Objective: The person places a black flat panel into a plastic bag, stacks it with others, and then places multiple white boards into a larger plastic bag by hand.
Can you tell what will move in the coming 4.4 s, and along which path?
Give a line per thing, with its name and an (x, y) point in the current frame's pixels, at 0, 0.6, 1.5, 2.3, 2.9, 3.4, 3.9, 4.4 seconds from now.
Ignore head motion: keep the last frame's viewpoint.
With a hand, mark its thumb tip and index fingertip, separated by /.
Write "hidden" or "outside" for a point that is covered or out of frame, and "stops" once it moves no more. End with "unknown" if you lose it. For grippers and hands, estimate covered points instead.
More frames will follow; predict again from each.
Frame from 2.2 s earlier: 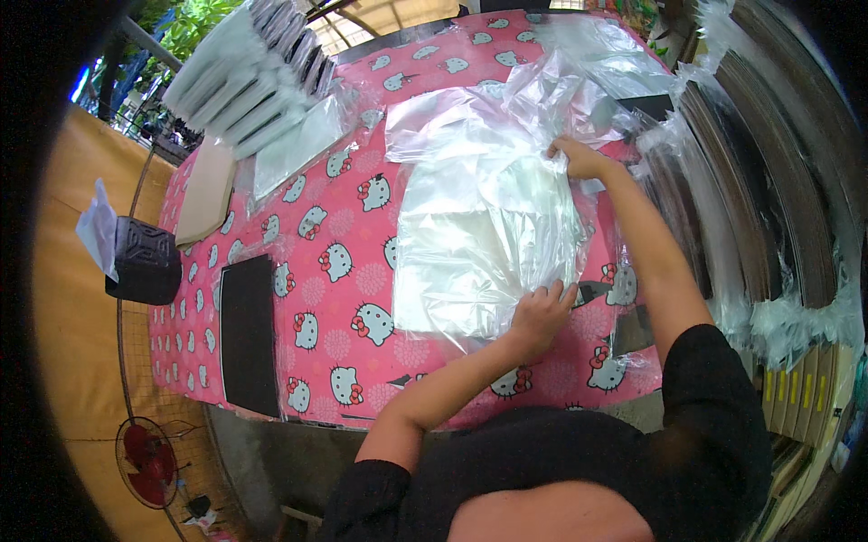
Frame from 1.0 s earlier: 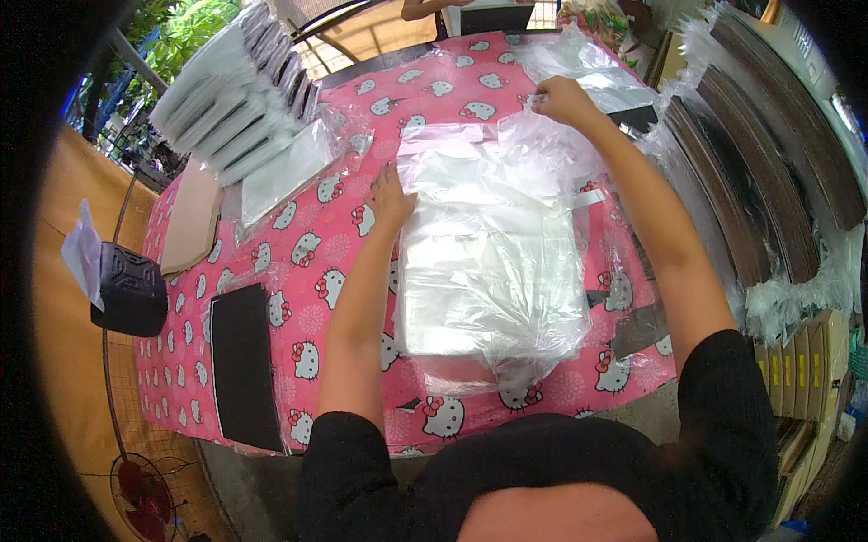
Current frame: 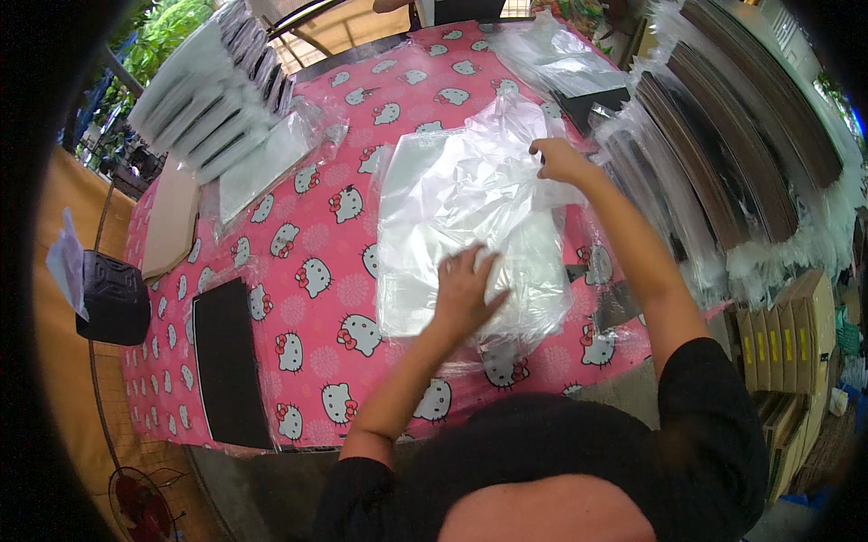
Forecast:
stack of translucent white plastic bags: (472, 237) (476, 258) (468, 247) (466, 257) (469, 246) (473, 243) (475, 232) (463, 241)
left hand: (500, 285)/(495, 259) (512, 306)/(507, 261) (463, 251)/(440, 229) (401, 341)/(365, 308) (425, 204)/(386, 190) (427, 185)/(416, 156) (418, 206)/(368, 194) (403, 221)/(387, 201)
right hand: (541, 174)/(532, 151) (559, 138)/(547, 127) (474, 224)/(471, 215) (531, 305)/(524, 310) (518, 226)/(543, 188) (471, 197)/(465, 134) (464, 125)/(487, 93) (511, 236)/(549, 220)

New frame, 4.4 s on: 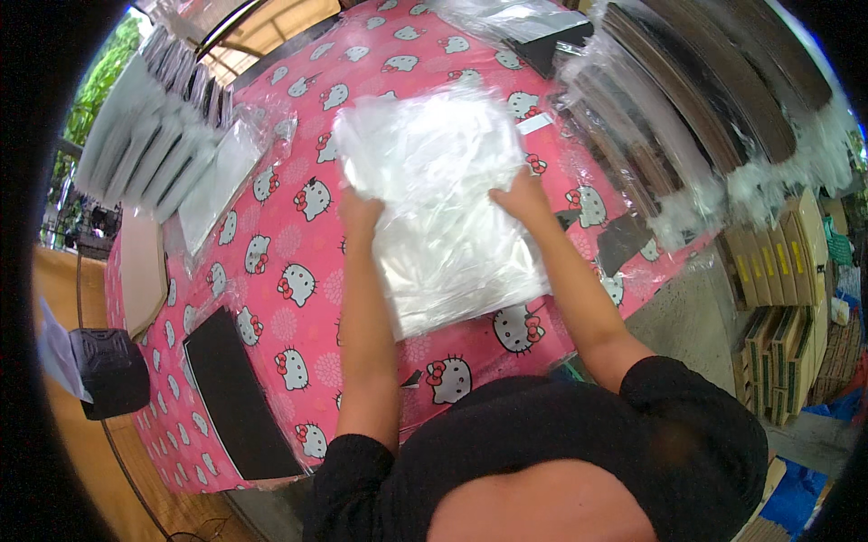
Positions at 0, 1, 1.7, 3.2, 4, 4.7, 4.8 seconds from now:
stack of translucent white plastic bags: (441, 210) (356, 270) (344, 277) stops
black flat panel: (237, 396) (237, 396) (237, 396) (229, 398) (211, 408) (161, 421) (161, 410)
clear plastic bag with white label: (590, 183) (586, 215) (591, 304) (343, 328) (192, 402) (238, 403) (236, 398)
left hand: (374, 204)/(352, 187) (296, 237)/(268, 227) (543, 257)/(568, 256) (272, 398)/(253, 373) (201, 418)/(193, 405) (164, 445)/(156, 436) (168, 438)/(162, 429)
right hand: (490, 194)/(525, 170) (538, 234)/(538, 222) (625, 348)/(616, 330) (369, 277)/(362, 262) (171, 329)/(153, 285) (262, 384)/(251, 354) (255, 388)/(251, 360)

